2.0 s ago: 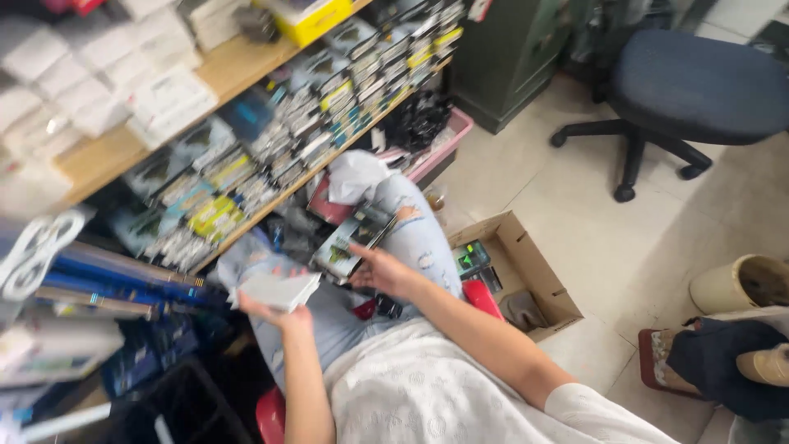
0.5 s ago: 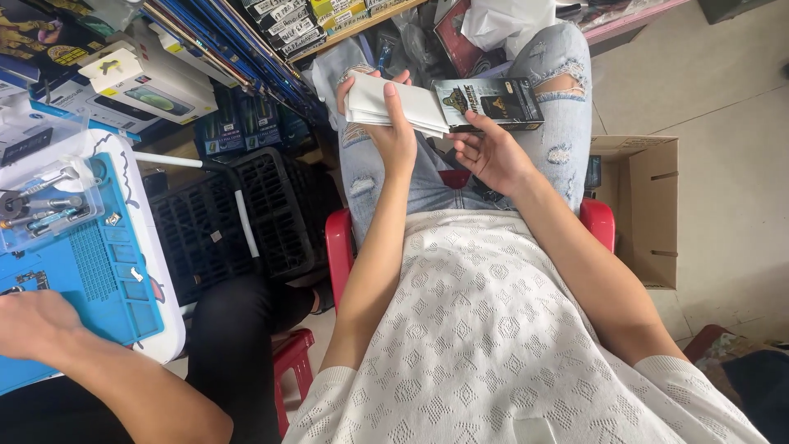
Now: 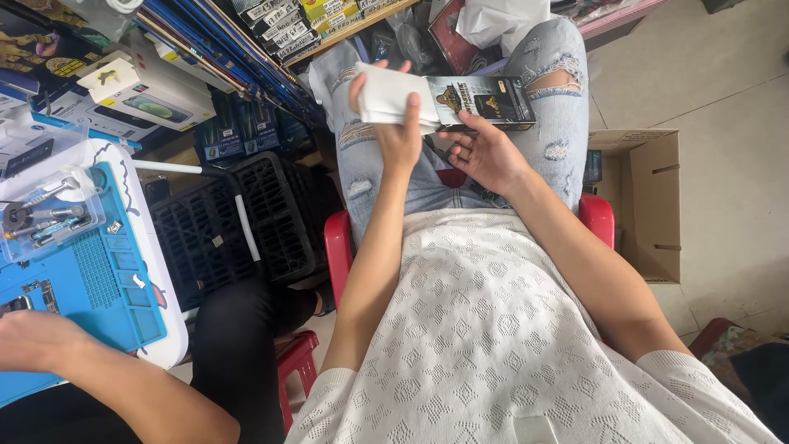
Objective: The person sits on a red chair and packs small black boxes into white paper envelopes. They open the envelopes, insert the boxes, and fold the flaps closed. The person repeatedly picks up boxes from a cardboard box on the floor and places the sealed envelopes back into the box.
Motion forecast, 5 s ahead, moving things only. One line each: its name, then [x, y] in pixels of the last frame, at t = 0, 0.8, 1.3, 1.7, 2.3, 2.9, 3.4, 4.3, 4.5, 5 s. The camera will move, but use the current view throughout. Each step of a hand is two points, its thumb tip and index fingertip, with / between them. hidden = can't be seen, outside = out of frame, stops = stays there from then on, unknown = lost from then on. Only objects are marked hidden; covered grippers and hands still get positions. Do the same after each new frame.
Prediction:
anti-static screen protector box: [481, 102] [499, 88] [512, 84] [511, 87] [507, 89] [496, 94] stops
left hand: [413, 95]/[366, 74] [439, 96]/[435, 61] [437, 95]/[439, 83] [444, 99]/[454, 92] [426, 91]/[424, 64] [434, 93]/[432, 66] [430, 92]/[434, 68] [433, 90]/[428, 60] [431, 92]/[429, 66] [432, 95]/[430, 74]
right hand: [461, 116]/[463, 119] [479, 104]/[469, 106] [477, 105]/[473, 104] [472, 109]/[468, 104] [474, 108]/[470, 105] [459, 122]/[458, 125] [459, 119]/[465, 125] [465, 116]/[458, 117] stops

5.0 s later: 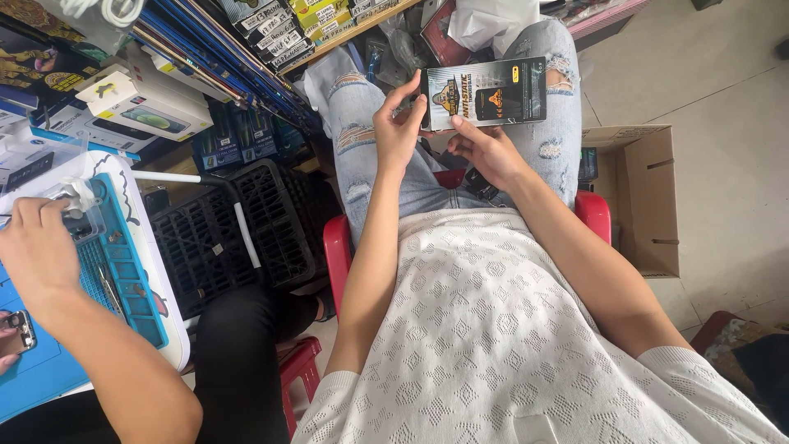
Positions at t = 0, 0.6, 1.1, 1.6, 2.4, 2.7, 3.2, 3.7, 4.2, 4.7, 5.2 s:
anti-static screen protector box: [486, 94] [487, 93] [489, 91] [342, 55] [254, 20] hidden hidden hidden hidden hidden hidden
anti-static screen protector box: hidden hidden hidden hidden hidden hidden hidden [570, 165] [570, 165] [567, 170] [573, 183]
left hand: [424, 98]/[421, 77] [430, 99]/[428, 73] [416, 88]/[436, 84] [318, 82]/[322, 83] [261, 39]/[275, 47] [323, 44]/[308, 24] [456, 149]/[458, 142] [451, 153]/[452, 149] stops
right hand: [454, 120]/[447, 122] [461, 114]/[449, 118] [476, 107]/[462, 110] [434, 142]/[436, 146] [436, 146]/[434, 149] [437, 145]/[434, 148] [542, 76]/[534, 77] [576, 211]/[575, 213] [578, 191]/[583, 199] [578, 180]/[598, 181] [591, 189]/[587, 200]

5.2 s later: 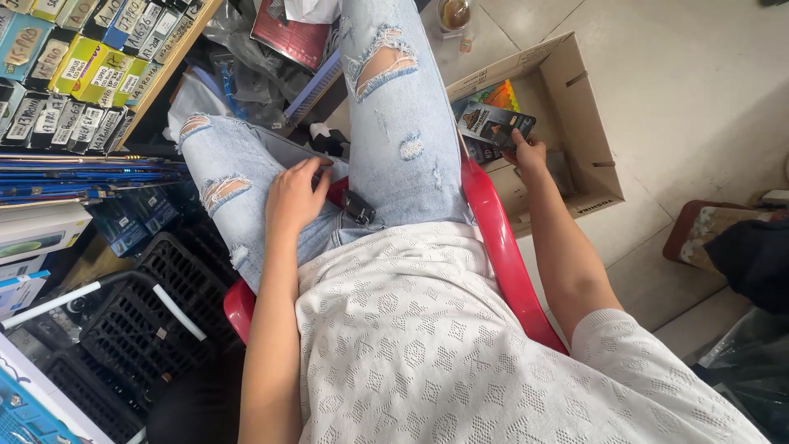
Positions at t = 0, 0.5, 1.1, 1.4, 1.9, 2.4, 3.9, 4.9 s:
anti-static screen protector box: [496, 126] [529, 50] [281, 122] [285, 117] [287, 111] [288, 113] [296, 110] [301, 117]
left hand: [329, 172]/[331, 167] [314, 155]/[321, 148] [217, 150]/[228, 143] [224, 146]/[232, 128] [238, 152]/[242, 133] [240, 154]/[242, 134] [260, 156]/[262, 140] [249, 152]/[276, 139]
right hand: [514, 128]/[517, 138] [589, 45]/[578, 51] [305, 87]/[310, 81] [310, 75]/[319, 68] [315, 72]/[321, 64] [315, 70]/[321, 60] [316, 64]/[321, 53] [298, 84]/[300, 65]

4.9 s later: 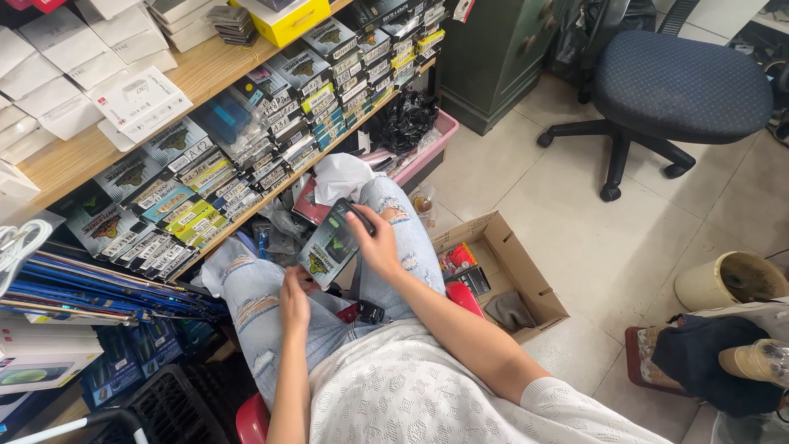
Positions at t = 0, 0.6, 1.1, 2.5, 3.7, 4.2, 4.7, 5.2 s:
anti-static screen protector box: [335, 244] [332, 245] [327, 246] [383, 200] [482, 252] hidden hidden hidden
stack of white paper sleeves: hidden hidden hidden [337, 251] [324, 283] [327, 296] [316, 301] [343, 278]
left hand: [291, 270]/[309, 264] [298, 260]/[322, 272] [301, 261]/[338, 254] [321, 267]/[321, 256] [298, 260]/[299, 260] [328, 273]/[333, 257] [302, 280]/[334, 268] [332, 269]/[346, 270]
right hand: [348, 214]/[347, 207] [324, 232]/[323, 210] [313, 267]/[315, 216] [394, 192]/[373, 179] [480, 235]/[475, 245] [509, 295]/[523, 284] [318, 270]/[311, 245] [339, 242]/[339, 225]

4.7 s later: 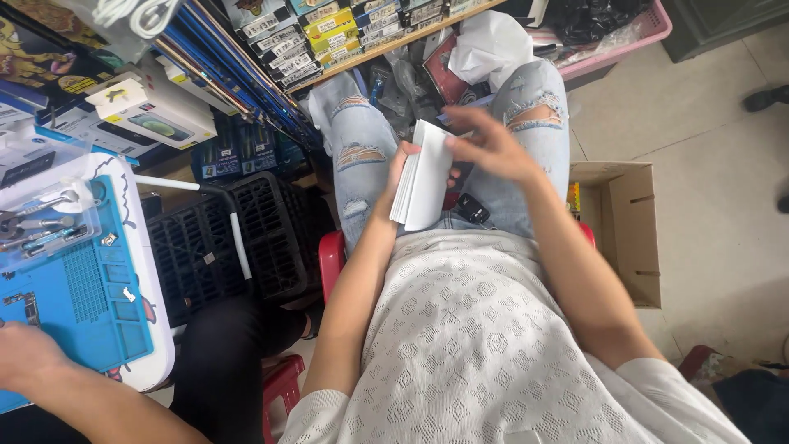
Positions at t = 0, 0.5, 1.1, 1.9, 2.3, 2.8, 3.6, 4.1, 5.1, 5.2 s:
stack of white paper sleeves: [422, 175] [454, 163] [440, 155] [451, 153] [439, 149] [454, 160] [460, 167] [446, 160] [440, 156] [446, 161]
black screen protector with gold logo: hidden hidden hidden hidden [476, 137] [465, 153] [507, 97] [496, 110] [467, 108] [476, 117]
left hand: [419, 147]/[452, 149] [450, 149]/[459, 156] [444, 131]/[456, 138] [448, 140]/[454, 136] [437, 134]/[433, 125] [464, 151]/[464, 144] [469, 160]/[463, 170] [448, 149]/[456, 155] [449, 141]/[445, 160] [453, 150]/[448, 166]
right hand: [445, 144]/[445, 112] [470, 123]/[477, 103] [433, 134]/[454, 123] [461, 124]/[473, 107] [506, 102]/[503, 101] [491, 112]/[485, 113] [528, 90]/[519, 109] [526, 92]/[516, 105] [470, 122]/[453, 111] [492, 107]/[481, 87]

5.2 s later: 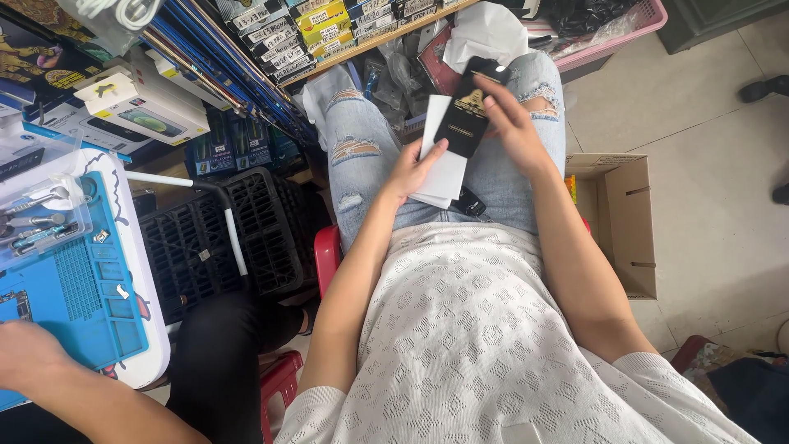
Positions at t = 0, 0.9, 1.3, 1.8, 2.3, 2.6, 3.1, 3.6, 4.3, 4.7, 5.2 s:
stack of white paper sleeves: [441, 153] [434, 145] [443, 158] [439, 150] [441, 156] [435, 148] [442, 157] [428, 141] [441, 157] [435, 148] [442, 159]
black screen protector with gold logo: [471, 107] [454, 95] [476, 116] [466, 101] [475, 111] [462, 98] [475, 112] [444, 88] [473, 112] [461, 99] [476, 116]
left hand: [449, 142]/[444, 158] [437, 130]/[435, 147] [450, 149]/[446, 161] [442, 140]/[446, 144] [449, 146]/[444, 158] [446, 134]/[441, 152] [453, 147]/[445, 163] [429, 126]/[429, 144] [447, 146]/[443, 158] [437, 137]/[443, 137] [451, 150]/[450, 160]
right hand: [487, 97]/[476, 77] [466, 113]/[450, 100] [489, 100]/[491, 69] [459, 128]/[438, 123] [474, 107]/[471, 77] [444, 148]/[430, 131] [496, 92]/[507, 55] [449, 139]/[435, 135] [497, 92]/[496, 63] [448, 144]/[428, 132] [496, 93]/[503, 60]

